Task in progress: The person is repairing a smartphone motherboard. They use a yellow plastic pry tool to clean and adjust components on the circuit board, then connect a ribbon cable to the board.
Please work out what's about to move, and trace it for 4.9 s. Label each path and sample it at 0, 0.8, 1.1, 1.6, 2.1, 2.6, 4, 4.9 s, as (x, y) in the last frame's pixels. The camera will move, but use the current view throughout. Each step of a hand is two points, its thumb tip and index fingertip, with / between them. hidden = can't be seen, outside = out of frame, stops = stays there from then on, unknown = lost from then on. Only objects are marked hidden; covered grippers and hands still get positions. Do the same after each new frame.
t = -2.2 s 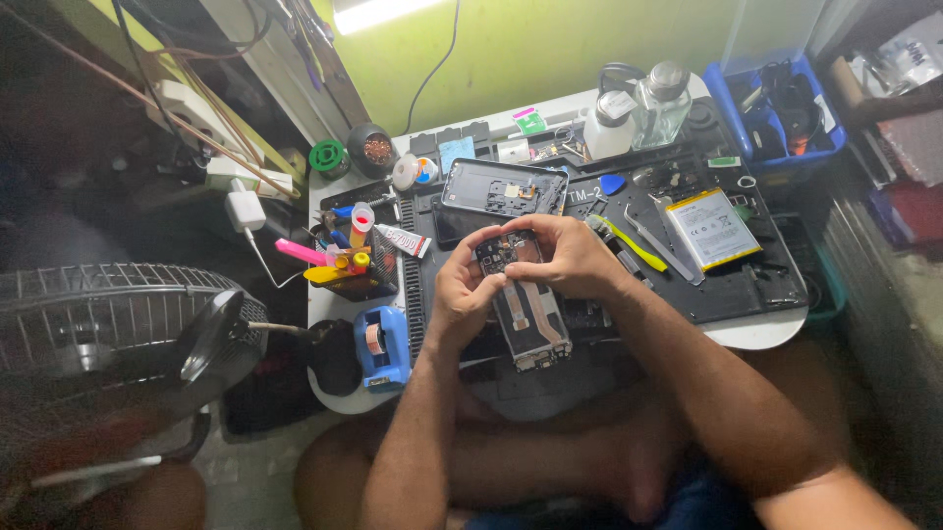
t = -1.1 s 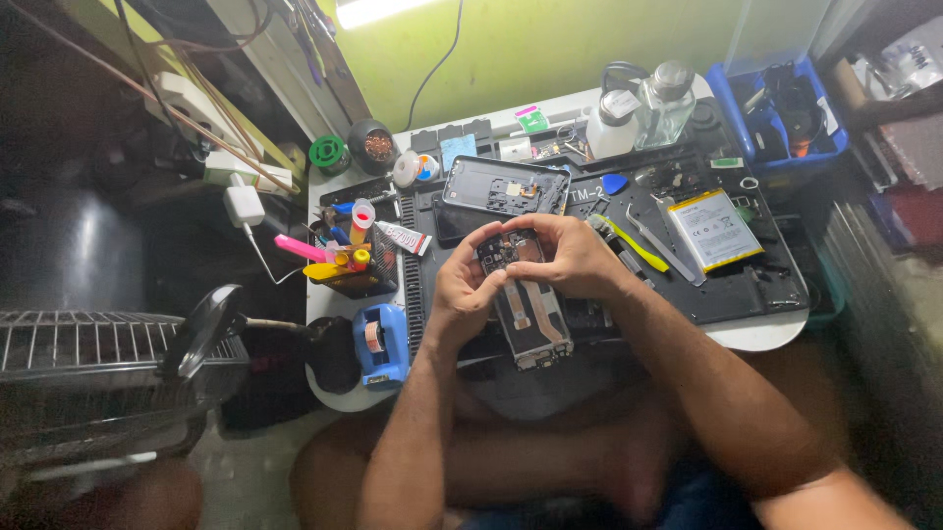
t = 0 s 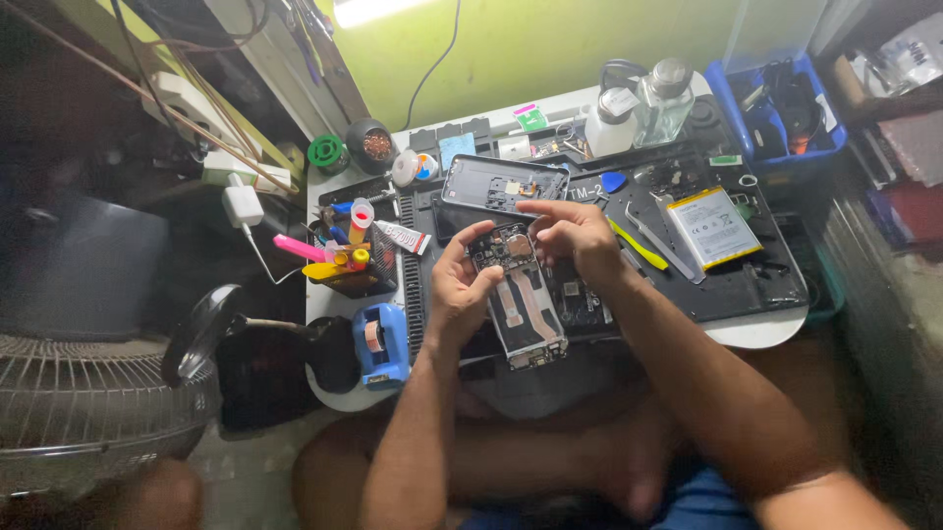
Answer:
opened smartphone frame with motherboard: (517, 296) (503, 297) (503, 295) (500, 295) (493, 288) stops
left hand: (502, 269)/(490, 222) (528, 287)/(481, 225) (533, 291)/(486, 230) (517, 270)/(475, 228) (505, 254)/(464, 227) (505, 252)/(463, 228) (510, 263)/(452, 220) (508, 259)/(451, 222)
right hand: (543, 235)/(521, 204) (521, 241)/(522, 211) (516, 244)/(518, 212) (531, 257)/(517, 220) (527, 269)/(509, 233) (523, 265)/(516, 229) (528, 277)/(508, 251) (543, 304)/(499, 266)

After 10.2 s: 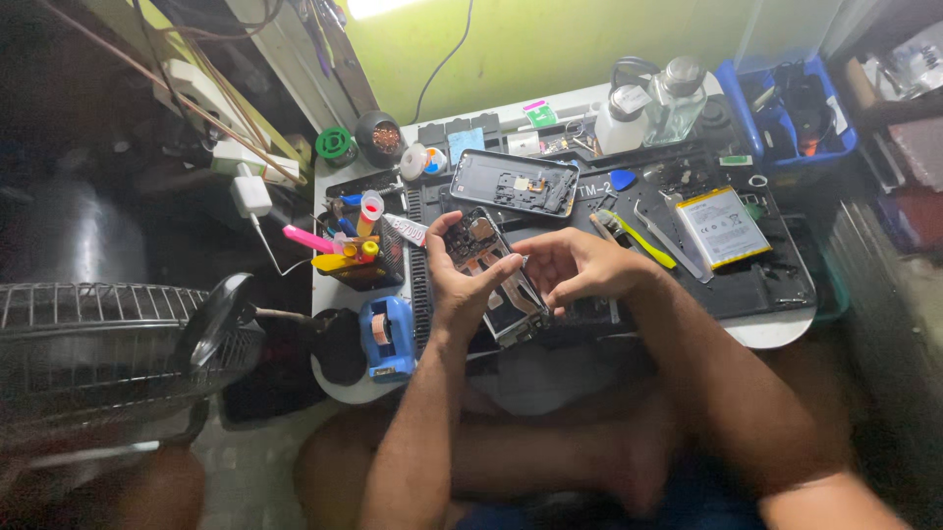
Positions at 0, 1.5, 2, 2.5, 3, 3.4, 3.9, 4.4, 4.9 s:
opened smartphone frame with motherboard: (497, 277) (497, 279) (499, 279) (502, 280) (505, 285) (506, 286) (507, 287) (508, 291) (508, 294)
left hand: (525, 261)/(460, 214) (520, 261)/(460, 218) (524, 257)/(469, 216) (521, 256)/(473, 216) (528, 269)/(482, 218) (523, 269)/(484, 219) (522, 271)/(484, 220) (524, 275)/(491, 227) (522, 272)/(493, 228)
right hand: (551, 307)/(504, 256) (542, 297)/(506, 255) (539, 289)/(509, 253) (535, 285)/(508, 258) (533, 281)/(510, 247) (533, 277)/(513, 240) (534, 272)/(514, 240) (532, 263)/(518, 232) (531, 262)/(518, 237)

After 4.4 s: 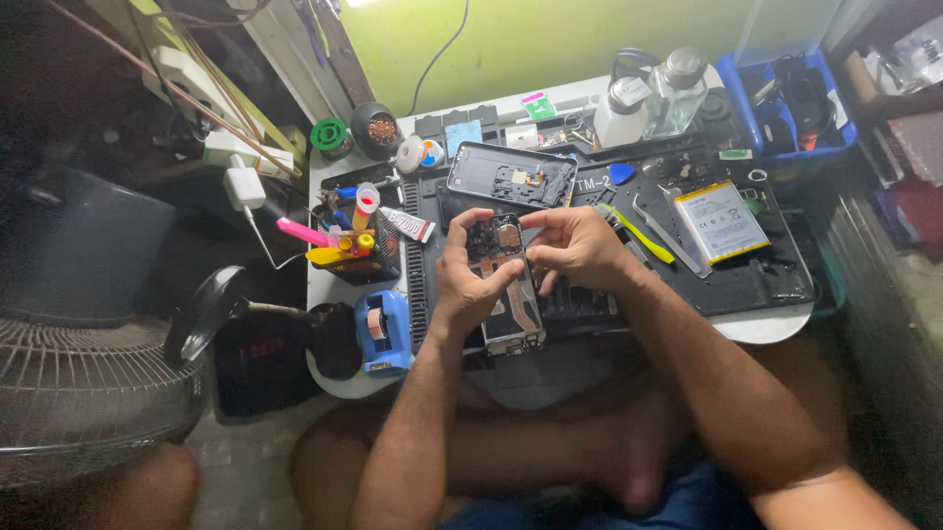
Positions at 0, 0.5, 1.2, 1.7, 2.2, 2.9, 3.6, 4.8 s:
left hand: (520, 268)/(487, 219) (518, 265)/(489, 220) (518, 267)/(494, 222) (528, 265)/(488, 217) (515, 252)/(460, 212) (514, 251)/(458, 211) (515, 250)/(460, 210) (516, 254)/(475, 211)
right hand: (529, 256)/(514, 224) (528, 255)/(515, 229) (527, 250)/(513, 217) (534, 221)/(517, 202) (540, 291)/(505, 229) (546, 302)/(503, 233) (545, 302)/(502, 232) (534, 280)/(510, 226)

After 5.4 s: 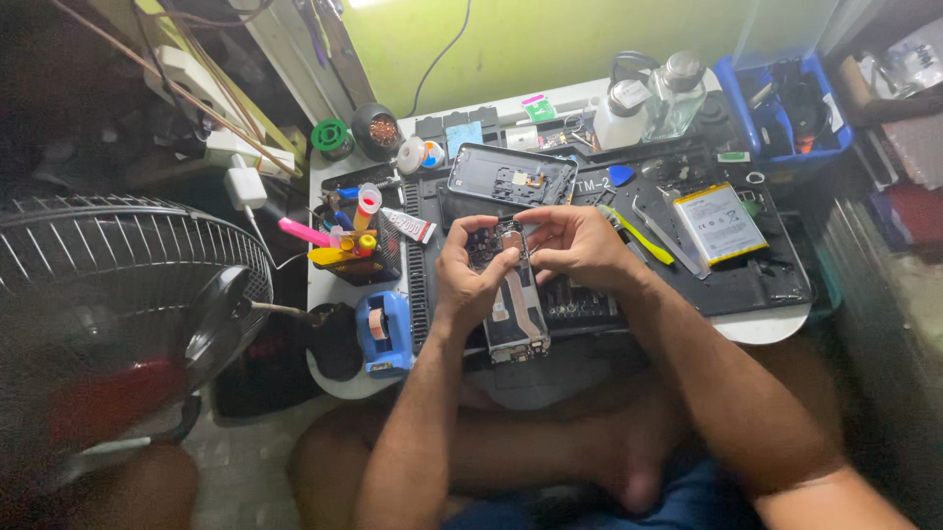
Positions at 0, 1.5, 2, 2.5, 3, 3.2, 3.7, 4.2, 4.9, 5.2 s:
opened smartphone frame with motherboard: (507, 290) (507, 299) (512, 293) (514, 302) stops
left hand: (511, 254)/(491, 223) (519, 258)/(500, 228) (514, 259)/(497, 226) (516, 257)/(500, 230) (533, 258)/(510, 232) (532, 257)/(509, 233) (531, 256)/(509, 237) (530, 259)/(511, 238) (521, 254)/(509, 236) (516, 255)/(508, 235)
right hand: (531, 263)/(516, 218) (529, 256)/(518, 224) (532, 245)/(523, 217) (531, 248)/(522, 220) (527, 246)/(523, 228) (525, 247)/(523, 230) (528, 246)/(524, 233) stops

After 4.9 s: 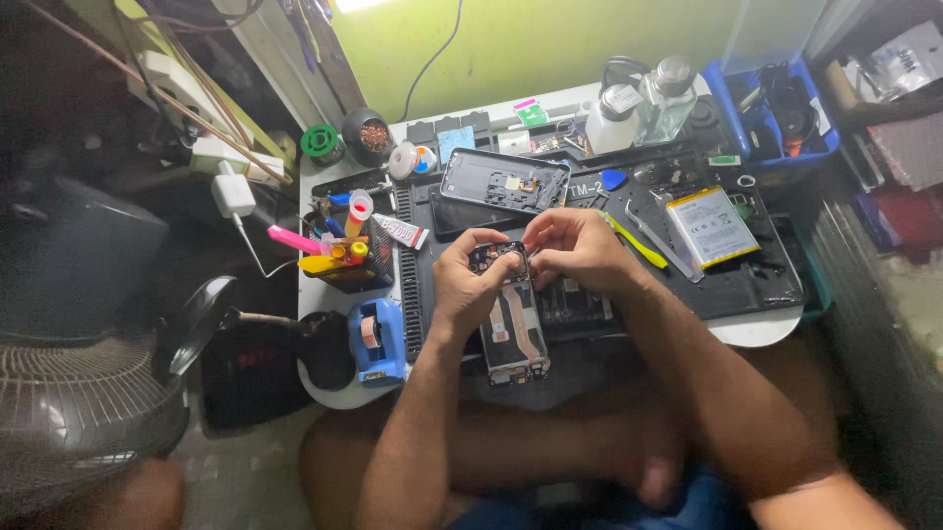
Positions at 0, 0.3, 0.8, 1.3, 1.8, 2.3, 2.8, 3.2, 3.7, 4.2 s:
right hand: (529, 264)/(521, 241) (521, 255)/(521, 242) (517, 269)/(514, 249) (524, 257)/(520, 251) (536, 260)/(532, 255) (526, 252)/(533, 232) (526, 245)/(531, 224) (526, 257)/(526, 243) (520, 263)/(520, 243) (521, 263)/(517, 243)

